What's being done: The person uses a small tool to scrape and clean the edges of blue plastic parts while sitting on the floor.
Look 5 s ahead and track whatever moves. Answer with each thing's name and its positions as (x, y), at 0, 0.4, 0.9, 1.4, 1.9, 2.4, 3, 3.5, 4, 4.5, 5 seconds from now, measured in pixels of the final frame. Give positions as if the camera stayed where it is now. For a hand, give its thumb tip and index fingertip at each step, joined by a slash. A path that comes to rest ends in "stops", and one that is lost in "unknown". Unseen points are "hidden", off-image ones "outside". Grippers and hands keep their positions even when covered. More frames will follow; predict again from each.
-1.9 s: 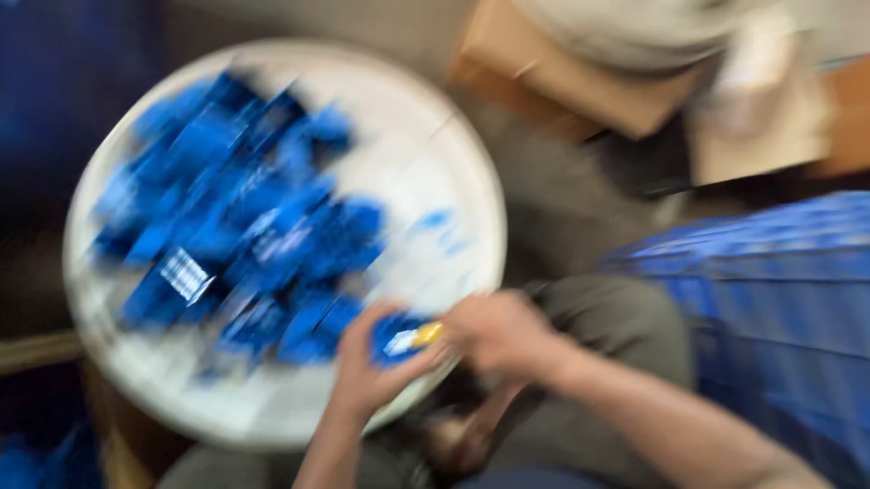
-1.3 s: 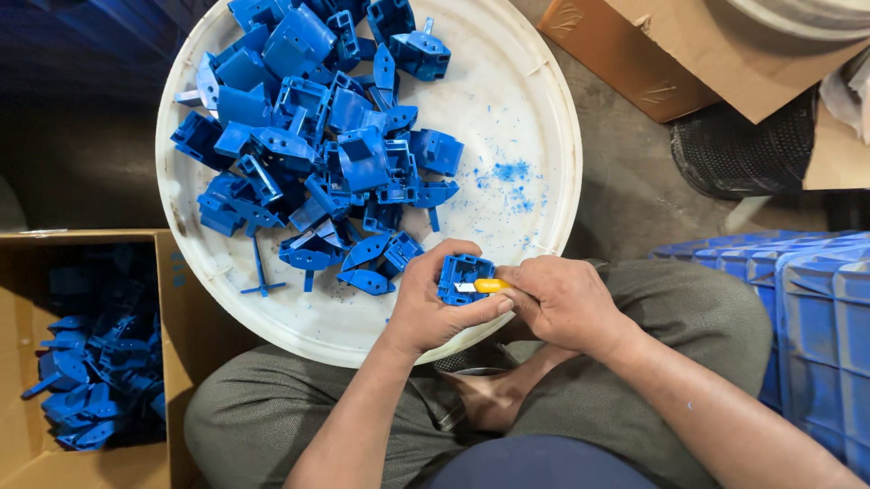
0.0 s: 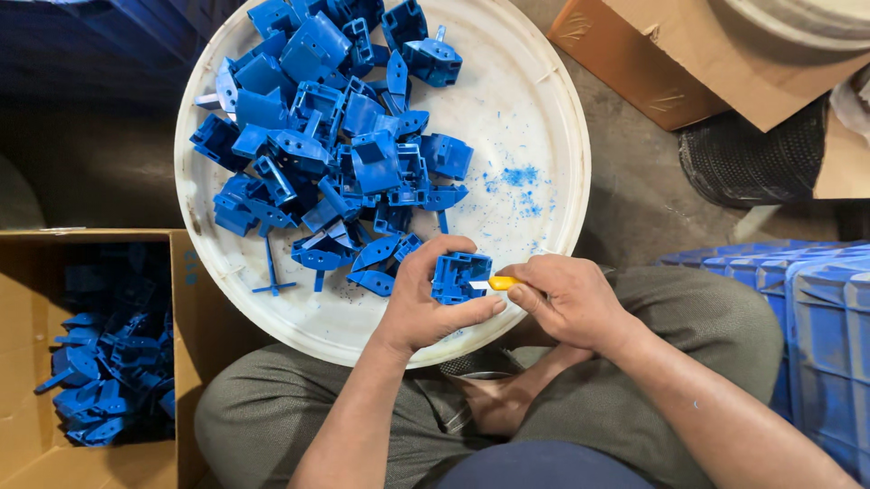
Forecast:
left hand: (497, 308)/(474, 259) (503, 308)/(478, 256) (510, 297)/(481, 261) (491, 292)/(475, 254) stops

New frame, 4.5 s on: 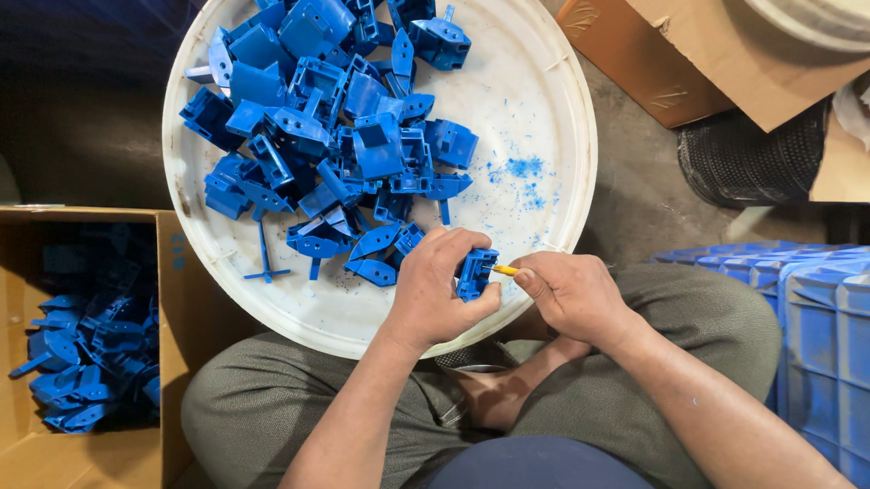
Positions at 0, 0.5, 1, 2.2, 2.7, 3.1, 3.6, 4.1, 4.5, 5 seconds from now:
left hand: (493, 284)/(485, 249) (493, 284)/(484, 249) (492, 283)/(484, 249) (493, 284)/(484, 250) (492, 285)/(484, 251) (500, 289)/(487, 253) (522, 277)/(484, 247) (527, 284)/(488, 243) (525, 279)/(488, 243) (520, 283)/(489, 249)
right hand: (516, 274)/(514, 272) (515, 274)/(515, 276) (518, 273)/(517, 273) (515, 274)/(515, 274) (514, 274)/(515, 277) (514, 283)/(506, 261) (523, 274)/(508, 250) (520, 271)/(516, 276) (518, 274)/(512, 273) (512, 276)/(508, 277)

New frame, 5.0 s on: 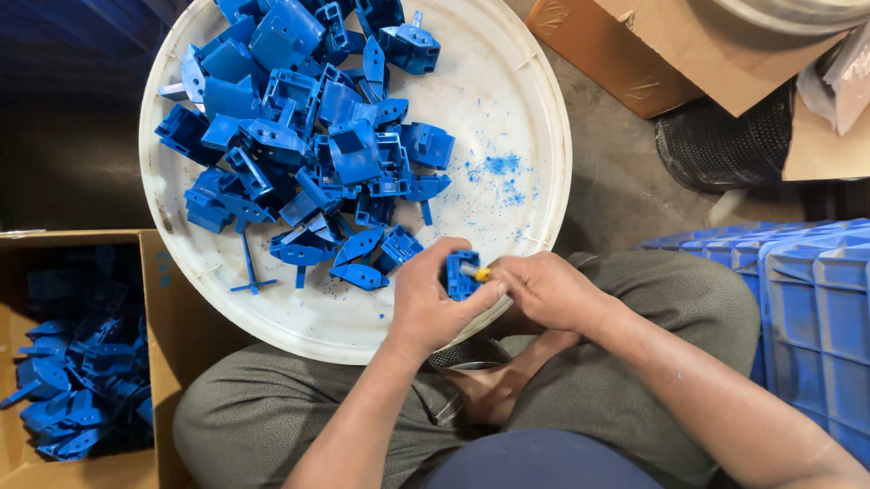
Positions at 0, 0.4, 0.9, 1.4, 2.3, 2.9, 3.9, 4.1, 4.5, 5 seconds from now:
yellow utility knife: (481, 274) (491, 259) (490, 257) (488, 269) (485, 279) (490, 276) (485, 278) (488, 269) stops
left hand: (500, 285)/(469, 253) (497, 272)/(462, 245) (501, 280)/(463, 245) (496, 285)/(464, 252) (490, 292)/(471, 256) (486, 302)/(471, 259) (491, 295)/(470, 255) (494, 287)/(462, 249) (499, 291)/(466, 250) (501, 292)/(465, 247)
right hand: (494, 278)/(490, 280) (499, 271)/(492, 255) (497, 271)/(491, 253) (499, 277)/(491, 258) (498, 283)/(490, 274) (500, 286)/(492, 264) (501, 290)/(490, 265) (502, 284)/(490, 255) (498, 277)/(489, 264) (499, 278)/(488, 264)

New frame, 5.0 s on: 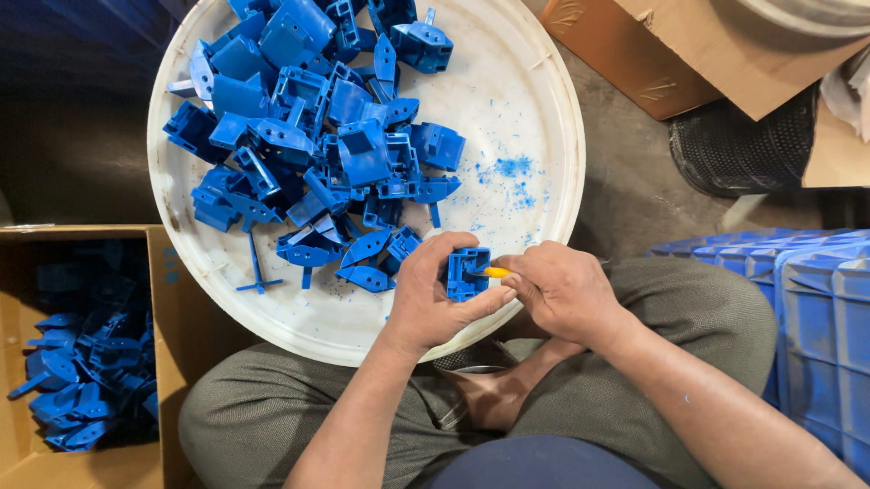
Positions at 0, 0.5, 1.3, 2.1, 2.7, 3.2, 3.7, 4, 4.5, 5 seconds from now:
yellow utility knife: (496, 273) (497, 270) (503, 279) (569, 241) (514, 271) (522, 282) (522, 283) (521, 282) (522, 299) (525, 276)
blue plastic housing part: (468, 273) (467, 271) (470, 278) (497, 261) (461, 281) (467, 281) (472, 281) (471, 282) (468, 275) (489, 282)
left hand: (510, 295)/(475, 248) (508, 292)/(474, 249) (509, 307)/(482, 256) (489, 283)/(467, 232) (468, 260)/(468, 251) (464, 257)/(462, 245) (468, 258)/(461, 246) (469, 258)/(462, 246) (472, 259)/(458, 245) (492, 284)/(494, 264)
right hand: (508, 280)/(498, 266) (507, 279)/(499, 265) (514, 282)/(514, 282) (539, 268)/(525, 246) (519, 281)/(502, 256) (490, 309)/(511, 281) (488, 300)/(529, 286) (488, 300)/(529, 284) (496, 314)/(529, 298) (501, 309)/(531, 283)

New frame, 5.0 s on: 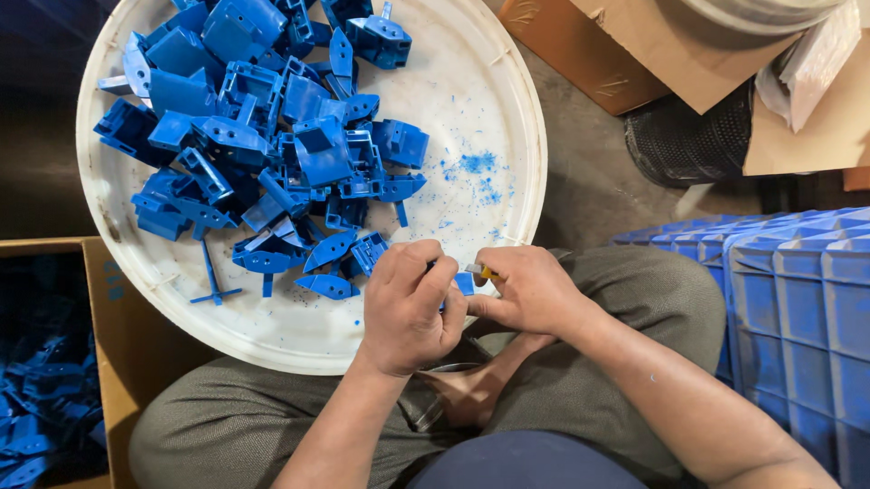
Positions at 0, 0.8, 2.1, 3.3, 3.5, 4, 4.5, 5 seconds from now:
yellow utility knife: (485, 273) (486, 290) hidden (476, 236) (486, 242) (474, 254) (475, 259) (476, 252)
blue plastic housing part: (449, 281) (432, 274) (334, 247) hidden hidden hidden hidden hidden
blue plastic housing part: (367, 253) (367, 253) (367, 253) (380, 227) (444, 264) (445, 275) (437, 257) (428, 277)
left hand: (451, 283)/(452, 262) (437, 266)/(430, 247) (352, 229)/(344, 220) (390, 253)/(389, 217) (438, 285)/(423, 230) (453, 298)/(439, 242) (424, 244)/(422, 224) (432, 264)/(425, 254)
right hand: (463, 307)/(491, 279) (463, 313)/(488, 295) (485, 235)/(477, 221) (476, 256)/(467, 231) (471, 259)/(464, 230) (457, 274)/(469, 267) (457, 278)/(474, 265) (455, 266)/(449, 247)

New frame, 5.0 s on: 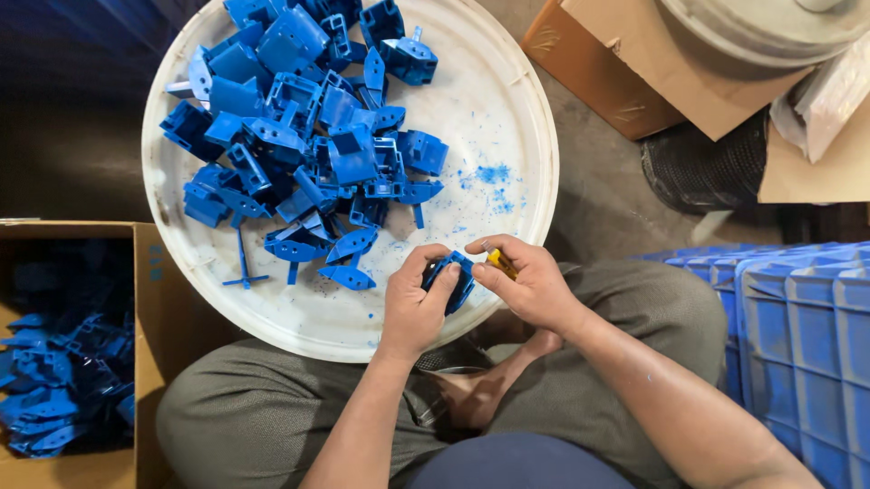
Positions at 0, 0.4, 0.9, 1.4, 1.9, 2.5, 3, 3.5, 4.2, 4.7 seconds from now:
yellow utility knife: (498, 259) (480, 263) (474, 283) (473, 289) (473, 288) (473, 286) (472, 288) (471, 303) (467, 290) (472, 309)
blue plastic housing part: (451, 280) (448, 280) (446, 293) stops
left hand: (456, 268)/(450, 258) (436, 256)/(448, 258) (435, 249)/(439, 250) (446, 258)/(443, 250) (446, 258)/(444, 251) (446, 258)/(445, 254) stops
right hand: (477, 271)/(472, 253) (481, 267)/(462, 257) (452, 326)/(460, 284) (446, 331)/(470, 292) (448, 331)/(472, 291) (446, 331)/(474, 289) (445, 327)/(478, 295) (444, 325)/(477, 308) (441, 329)/(473, 295) (442, 323)/(479, 311)

